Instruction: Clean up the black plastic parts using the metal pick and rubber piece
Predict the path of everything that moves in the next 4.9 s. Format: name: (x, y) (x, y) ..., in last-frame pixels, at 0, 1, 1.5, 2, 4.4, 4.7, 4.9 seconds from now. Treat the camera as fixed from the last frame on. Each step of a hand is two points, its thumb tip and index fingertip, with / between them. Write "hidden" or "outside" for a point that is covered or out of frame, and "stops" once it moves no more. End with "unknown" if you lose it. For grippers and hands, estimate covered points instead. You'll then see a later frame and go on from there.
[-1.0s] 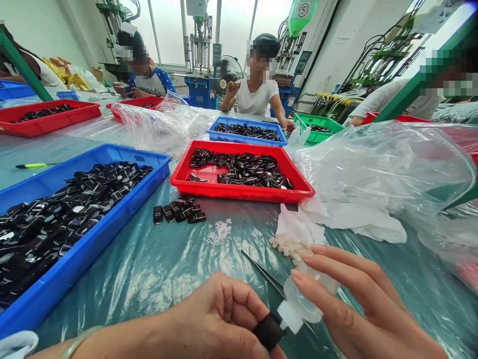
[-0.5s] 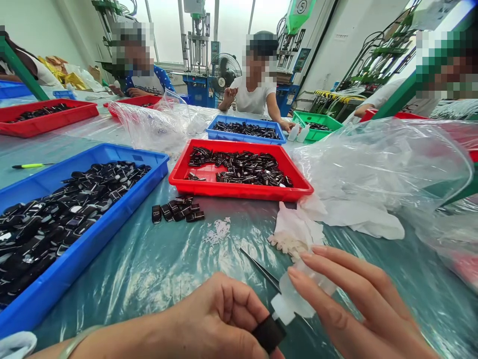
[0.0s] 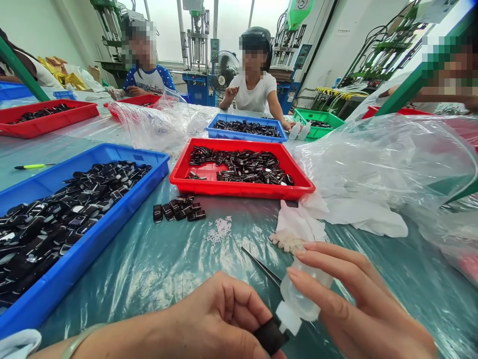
translucent squeeze bottle: (305, 290) hidden hidden hidden (363, 241) stops
black plastic part: (270, 336) (260, 308) (257, 306) (255, 304) hidden (246, 284) (245, 287)
left hand: outside/(279, 339) (268, 332)/(259, 307) unknown

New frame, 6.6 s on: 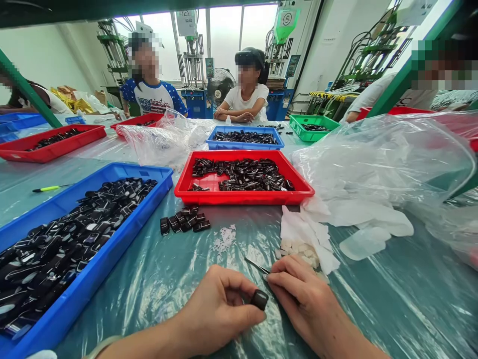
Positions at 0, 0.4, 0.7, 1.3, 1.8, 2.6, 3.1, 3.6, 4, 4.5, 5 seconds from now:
translucent squeeze bottle: (364, 243) (364, 243) (364, 243) (364, 243) (358, 246) (318, 306) (316, 319) (317, 324) (316, 325) (323, 338) (340, 342)
black plastic part: (258, 300) (261, 306) (261, 307) (263, 309) (268, 322) (272, 339) (272, 340) (273, 342) (273, 345) (276, 353) outside
left hand: (268, 316)/(265, 311) (275, 315)/(264, 314) (274, 319)/(266, 317) (272, 326)/(273, 318) (280, 349)/(278, 332) outside/(280, 356) outside outside outside outside outside
right hand: (275, 276)/(268, 289) (276, 275)/(269, 287) (273, 275)/(269, 286) (355, 251)/(378, 235) (339, 253)/(343, 240) (338, 310)/(301, 287) (344, 344)/(301, 309) (349, 352)/(304, 314) (337, 338)/(304, 308) (346, 335)/(308, 322) (361, 347)/(323, 326)

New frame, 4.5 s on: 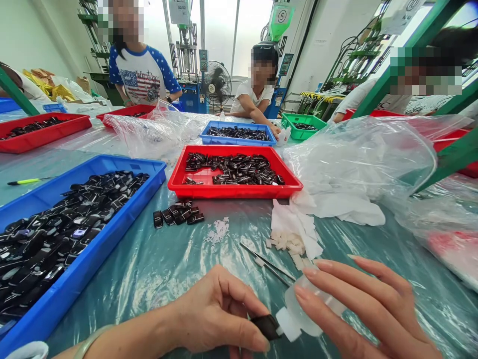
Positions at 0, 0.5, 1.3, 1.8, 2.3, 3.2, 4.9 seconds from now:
translucent squeeze bottle: (308, 304) (321, 307) (329, 274) (352, 267) (369, 263) stops
black plastic part: (266, 327) (268, 338) (262, 304) (246, 272) (248, 276) (250, 299) (250, 293)
small whitish rubber piece: (259, 261) (259, 261) (259, 261) (259, 261) (259, 261) (263, 275) hidden
left hand: (273, 351)/(276, 333) outside/(284, 334) (273, 324)/(270, 310) (258, 284)/(254, 271) (267, 291)/(254, 280) (256, 314)/(261, 304) (258, 302)/(258, 308)
right hand: (327, 306)/(295, 298) (339, 316)/(307, 301) (333, 279)/(323, 257) unknown

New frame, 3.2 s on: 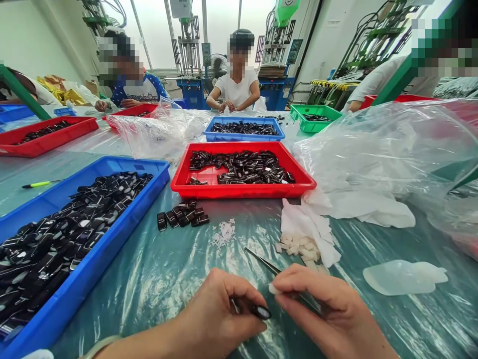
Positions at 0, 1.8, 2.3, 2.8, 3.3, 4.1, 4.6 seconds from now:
left hand: (266, 330)/(271, 318) (268, 316)/(268, 322) (276, 343)/(260, 315) (276, 347)/(268, 322) (278, 303)/(264, 326) (267, 334)/(271, 336) (265, 334)/(273, 339)

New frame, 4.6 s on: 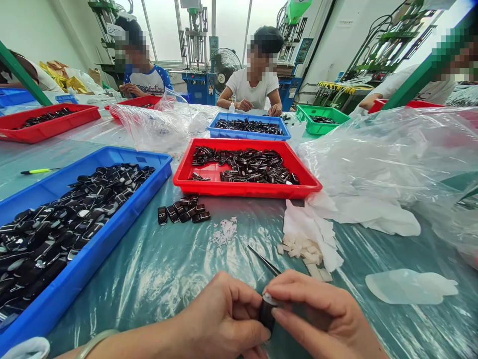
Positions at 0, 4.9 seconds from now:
black plastic part: (267, 314) (199, 219)
left hand: (266, 336)/(273, 342) (184, 232)/(195, 223)
right hand: (274, 306)/(266, 306) (311, 272)/(304, 310)

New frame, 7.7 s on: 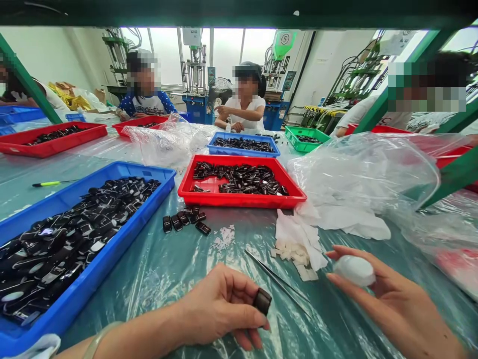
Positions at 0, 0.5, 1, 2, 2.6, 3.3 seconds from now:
translucent squeeze bottle: (353, 271) (289, 276) (287, 284) (294, 295) (293, 298) (289, 292)
black plastic part: (261, 302) (260, 304) (262, 308) (264, 313) (264, 315) (266, 318)
left hand: (274, 324)/(269, 316) (266, 323)/(267, 327) (267, 328)/(265, 333) (268, 329)/(269, 335) (268, 334)/(269, 342) (272, 335)/(269, 347)
right hand: (330, 273)/(330, 253) (296, 265)/(269, 244) (295, 276)/(270, 255) (298, 283)/(272, 266) (301, 292)/(272, 271) (298, 287)/(271, 269)

